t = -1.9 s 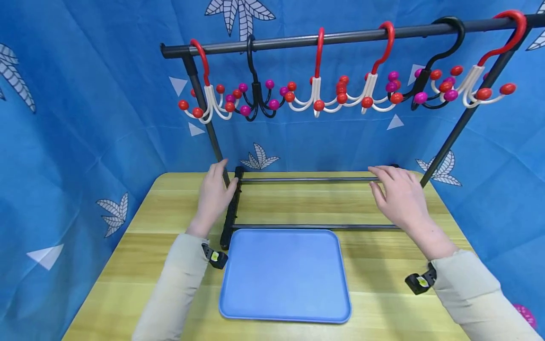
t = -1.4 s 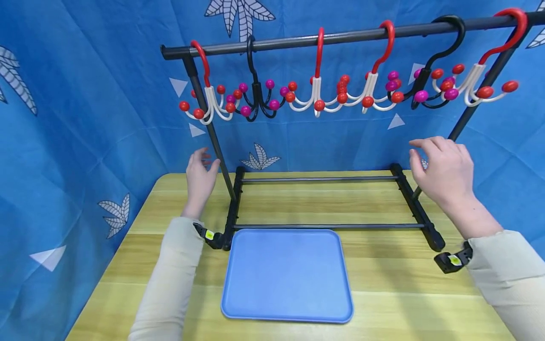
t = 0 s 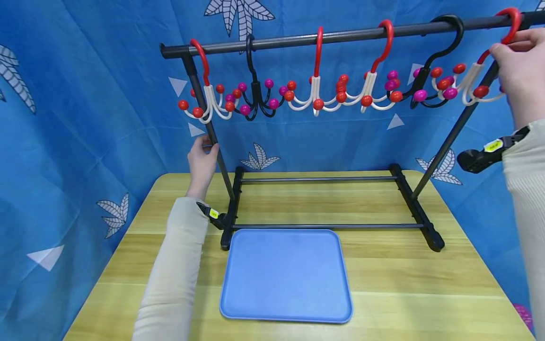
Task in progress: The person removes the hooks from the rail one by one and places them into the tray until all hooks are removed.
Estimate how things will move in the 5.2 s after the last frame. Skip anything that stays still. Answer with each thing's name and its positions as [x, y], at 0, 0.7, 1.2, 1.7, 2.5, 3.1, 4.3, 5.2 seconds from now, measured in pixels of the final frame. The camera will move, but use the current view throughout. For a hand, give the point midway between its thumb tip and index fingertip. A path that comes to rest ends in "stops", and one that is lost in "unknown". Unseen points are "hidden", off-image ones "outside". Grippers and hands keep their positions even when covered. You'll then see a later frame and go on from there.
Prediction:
red and white multi-prong hook: [472, 77] [476, 62] [493, 58] [461, 100] [413, 162] [363, 200] [324, 239] [321, 245]
right hand: [503, 43] [511, 20] [530, 23] unknown

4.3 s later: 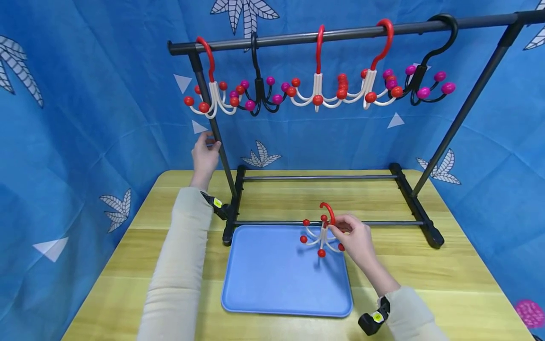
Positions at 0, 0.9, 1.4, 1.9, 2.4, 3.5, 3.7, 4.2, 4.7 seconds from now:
black multi-prong hook with magenta tips: [418, 78] [418, 78] [418, 78] [418, 78] [418, 78] [428, 77] [429, 70] [431, 69] [433, 91]
right hand: [331, 222] [330, 233] [368, 183] [416, 115] [452, 55] [446, 40] [449, 32] [455, 29] [459, 56]

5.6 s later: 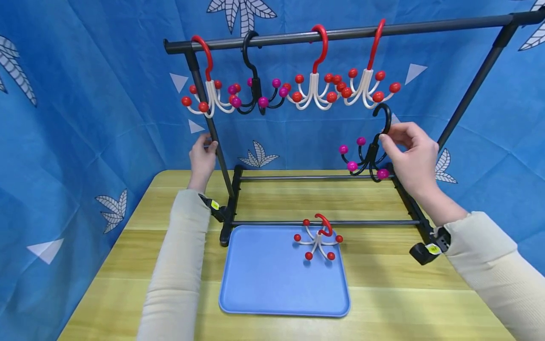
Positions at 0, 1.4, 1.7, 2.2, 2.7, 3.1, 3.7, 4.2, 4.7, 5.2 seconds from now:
black multi-prong hook with magenta tips: [371, 154] [293, 220] [290, 227] [287, 232] [290, 240] stops
right hand: [383, 133] [297, 205] [290, 214] [289, 223] [296, 232] [297, 236] [310, 176] [344, 94] [384, 50] [378, 47]

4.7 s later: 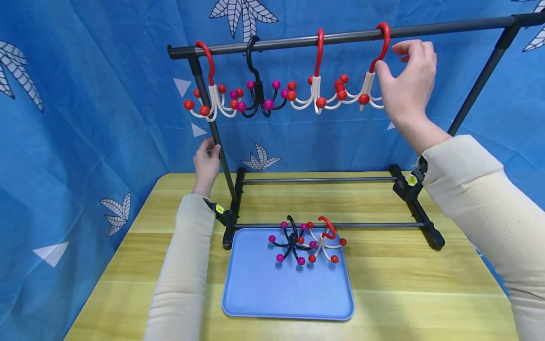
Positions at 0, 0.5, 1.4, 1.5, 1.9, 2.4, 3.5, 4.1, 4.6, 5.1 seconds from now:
red and white multi-prong hook: [368, 84] [369, 84] [374, 79] [371, 83] [356, 111] [322, 152] [271, 208] [261, 232] [262, 240] [260, 242]
right hand: [384, 53] [378, 50] [384, 32] [380, 36] [362, 68] [323, 117] [269, 191] [259, 214] [259, 226] [262, 233]

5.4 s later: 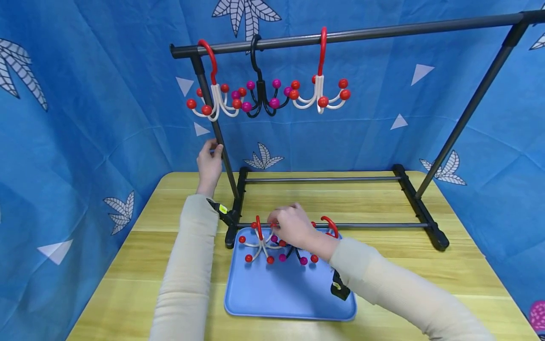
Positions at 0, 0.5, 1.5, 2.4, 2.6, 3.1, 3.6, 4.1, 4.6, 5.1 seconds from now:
red and white multi-prong hook: [319, 87] [319, 87] [319, 87] [321, 89] [326, 82] [340, 71] [343, 112] [344, 147] [347, 185] [338, 232]
right hand: [272, 225] [299, 184] [326, 65] [323, 53] [328, 43] [346, 26] [348, 72] [351, 112] [354, 155] [346, 207]

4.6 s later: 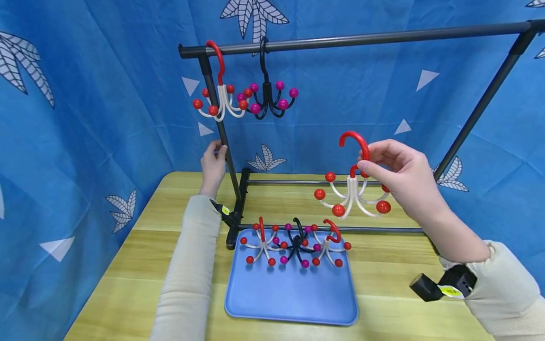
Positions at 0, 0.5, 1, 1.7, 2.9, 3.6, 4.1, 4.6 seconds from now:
red and white multi-prong hook: [353, 189] [342, 236] [339, 263] [333, 275] [329, 278] stops
right hand: [360, 160] [350, 211] [345, 245] [343, 270] [332, 221] [295, 173] [273, 112] [265, 65]

